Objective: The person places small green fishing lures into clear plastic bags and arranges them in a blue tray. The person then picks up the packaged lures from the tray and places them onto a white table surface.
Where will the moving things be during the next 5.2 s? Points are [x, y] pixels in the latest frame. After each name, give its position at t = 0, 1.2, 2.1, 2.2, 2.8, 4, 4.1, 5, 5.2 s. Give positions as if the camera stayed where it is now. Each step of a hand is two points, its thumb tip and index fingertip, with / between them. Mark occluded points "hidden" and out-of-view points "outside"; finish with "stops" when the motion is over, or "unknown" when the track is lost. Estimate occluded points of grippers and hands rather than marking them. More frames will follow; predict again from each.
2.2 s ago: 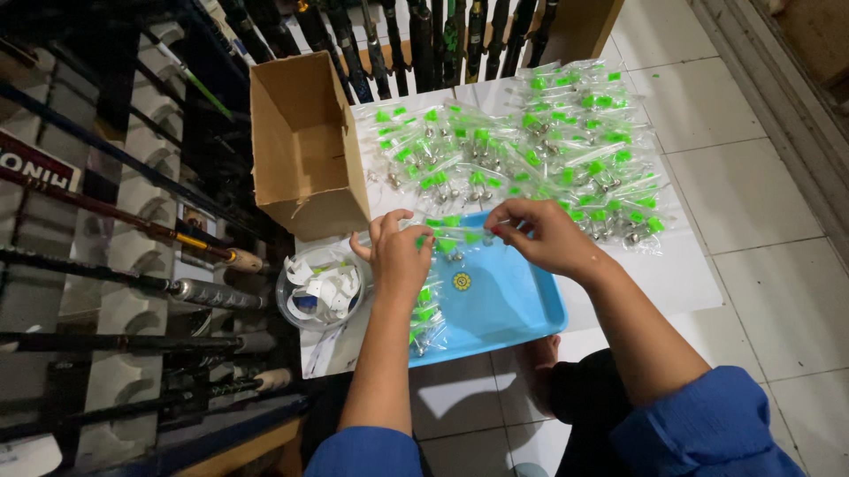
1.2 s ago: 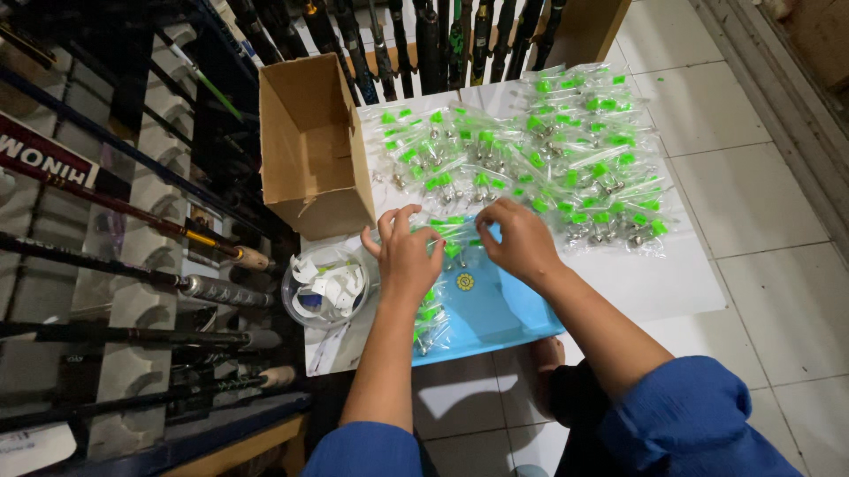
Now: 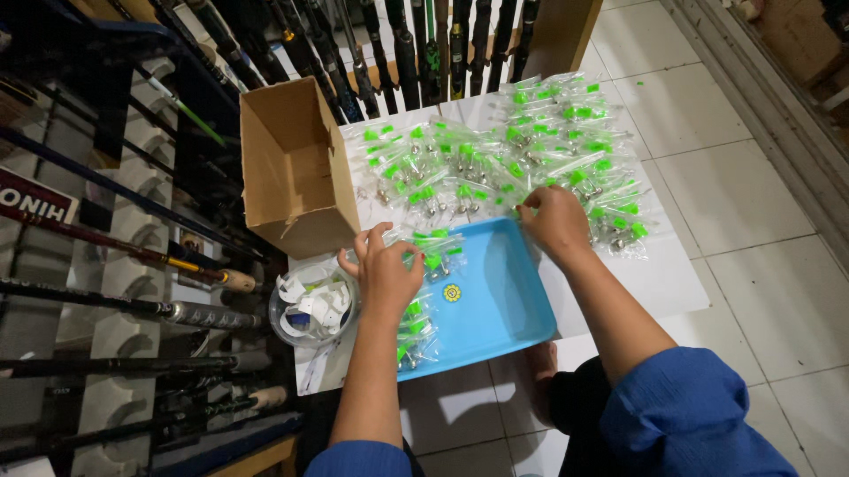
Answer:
clear bag of green lures with bells: [525, 215] [449, 261] stops
clear bag of green lures with bells: hidden [558, 216] [554, 206] [549, 201] [449, 282] [443, 277] stops
left hand: [417, 260]/[415, 258] [423, 269]/[420, 263] [422, 265]/[419, 264] [421, 266]/[419, 263] [420, 264]/[420, 261] [431, 288]/[427, 274] [437, 285]/[431, 274] [429, 269]/[425, 268] [429, 269]/[426, 267]
right hand: [519, 209]/[527, 207] [456, 249]/[457, 248] [542, 202]/[548, 198] [545, 199]/[550, 195] [463, 271]/[458, 272] [468, 270]/[465, 262] [469, 270]/[465, 263] [584, 178]/[585, 171] [592, 182]/[604, 165]

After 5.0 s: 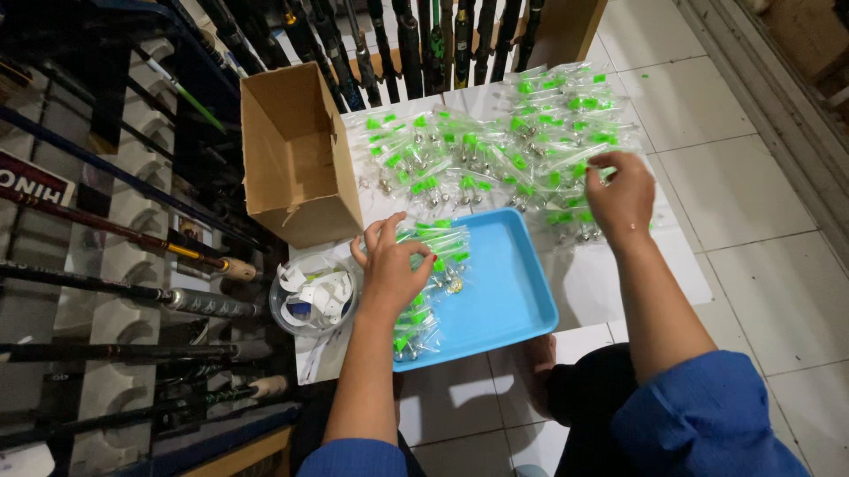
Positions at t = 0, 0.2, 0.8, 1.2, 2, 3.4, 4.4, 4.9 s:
clear bag of green lures with bells: [590, 172] [596, 173] [595, 171] [574, 176] [449, 288] [444, 282] stops
clear bag of green lures with bells: [562, 224] [562, 224] [562, 224] [562, 224] [562, 224] [562, 224] [559, 228] [499, 266]
left hand: [432, 261]/[428, 260] [432, 261]/[428, 259] [432, 262]/[428, 259] [431, 260]/[428, 257] [432, 260]/[430, 258] [439, 272]/[433, 265] [436, 271]/[434, 264] [436, 279]/[434, 264]
right hand: [590, 171]/[591, 164] [597, 175]/[610, 158] [588, 176]/[606, 146] [571, 187]/[580, 163] [464, 283]/[460, 276] [449, 314]/[444, 306] [567, 222]/[571, 219] [497, 260]/[490, 254]

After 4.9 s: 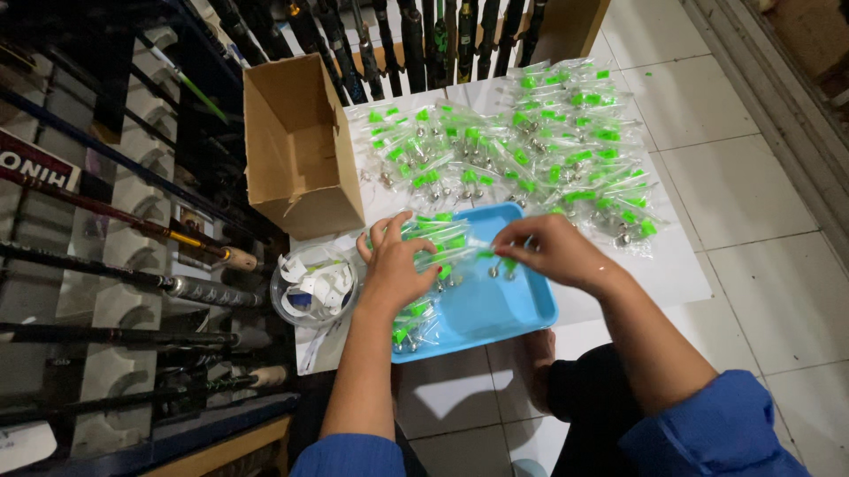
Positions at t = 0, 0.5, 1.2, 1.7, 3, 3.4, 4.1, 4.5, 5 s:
clear bag of green lures with bells: [499, 260] [450, 281] [452, 274] [456, 275] [458, 277] hidden hidden hidden hidden
clear bag of green lures with bells: hidden [560, 220] [560, 220] [560, 220] [497, 257] [455, 291] stops
left hand: [436, 272]/[434, 257] [441, 290]/[439, 280] [428, 277]/[427, 270] [440, 273]/[439, 270] [438, 271]/[437, 268] [438, 270]/[438, 268] [441, 281]/[439, 279] stops
right hand: [496, 253]/[490, 247] [452, 279]/[449, 279] [471, 262]/[477, 258] [470, 266]/[475, 261] [516, 248]/[505, 243] [464, 281]/[460, 279] [468, 269]/[467, 257] [450, 319]/[446, 317] [488, 242]/[496, 243]

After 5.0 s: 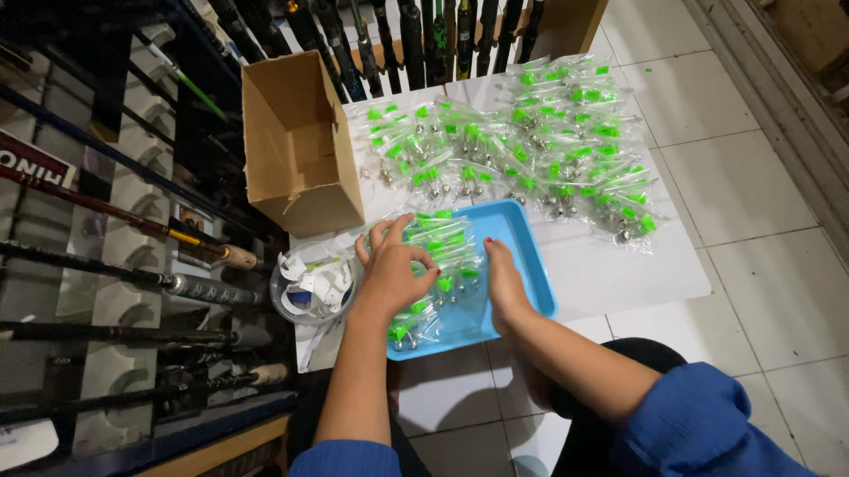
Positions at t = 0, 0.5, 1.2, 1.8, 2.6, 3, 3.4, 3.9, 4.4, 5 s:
clear bag of green lures with bells: [634, 228] [634, 228] [633, 220] [548, 260] [451, 294] [448, 293] [451, 295] [451, 295] [466, 275] [466, 272]
left hand: [436, 275]/[435, 273] [441, 280]/[441, 274] [439, 278]/[440, 273] [444, 284]/[444, 267] [432, 296]/[429, 293] [435, 296]/[432, 294] [428, 294]/[429, 296] [431, 297]/[433, 294] [443, 290]/[447, 285] [434, 283]/[433, 279]
right hand: [487, 239]/[495, 240] [475, 246]/[476, 240] [633, 217]/[642, 205] [552, 252]/[552, 248] [463, 296]/[459, 289] [461, 288]/[460, 286] [490, 283]/[489, 274] [491, 311]/[496, 301] [463, 295]/[471, 267] [451, 296]/[453, 279]

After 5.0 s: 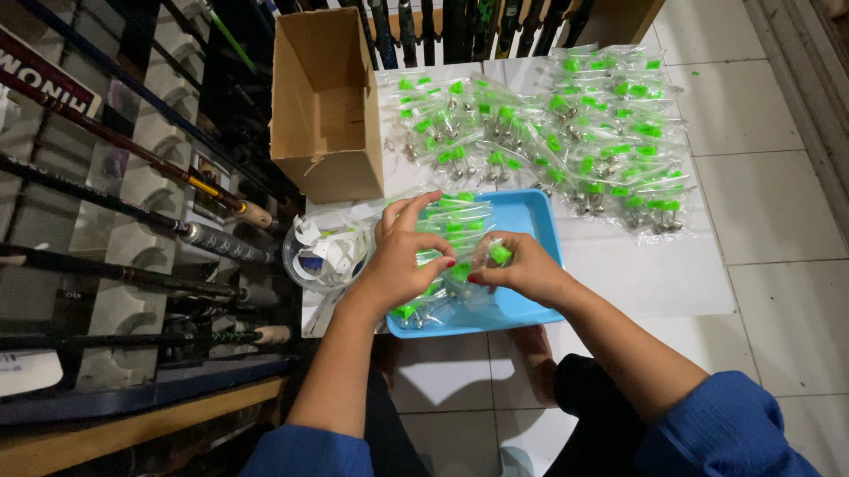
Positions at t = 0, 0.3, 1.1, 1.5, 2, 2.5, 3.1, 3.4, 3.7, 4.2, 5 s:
clear bag of green lures with bells: [486, 257] [478, 243] [464, 235] [469, 237] [459, 227] [464, 240] [463, 235] [454, 228] [453, 233] [452, 233] [465, 242]
left hand: [453, 264]/[453, 260] [445, 258]/[444, 254] [451, 221]/[450, 216] [459, 235]/[456, 214] [458, 237]/[441, 196] [465, 249]/[458, 204] [455, 228]/[443, 215] [452, 237]/[445, 227] [475, 248]/[463, 229] [484, 251]/[464, 220] [463, 225]/[461, 218]
right hand: [467, 279]/[471, 263] [483, 248]/[484, 219] [476, 255]/[488, 212] [482, 231]/[483, 218] [475, 239]/[478, 219] [478, 238]/[475, 235] [457, 254]/[464, 248] [478, 237]/[475, 224] [481, 235]/[479, 229] [478, 239]/[477, 225] [477, 246]/[480, 225]

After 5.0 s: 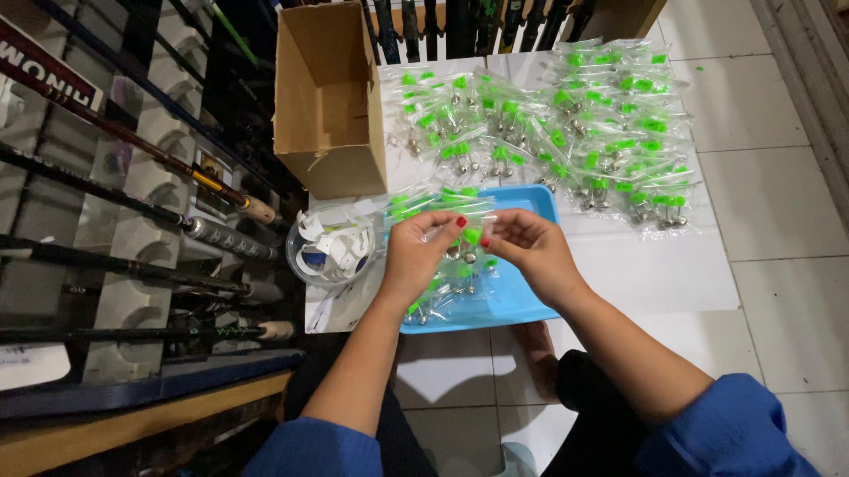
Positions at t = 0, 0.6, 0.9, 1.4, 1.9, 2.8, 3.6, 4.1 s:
clear bag of green lures with bells: [468, 238] [476, 242] [464, 242] [469, 232] [477, 235] [483, 285] [471, 283] [471, 283]
left hand: [466, 222]/[464, 215] [467, 225]/[463, 214] [459, 217]/[460, 211] [465, 229]/[459, 212] [480, 251]/[480, 237] [468, 283]/[466, 279] [471, 278]/[468, 272] [467, 279]/[469, 271]
right hand: [481, 243]/[484, 222] [466, 268]/[475, 220] [476, 251]/[475, 228] [484, 244]/[490, 209] [495, 243]/[498, 212] [501, 295]/[500, 285] [625, 194]/[632, 180] [672, 197]/[674, 189]

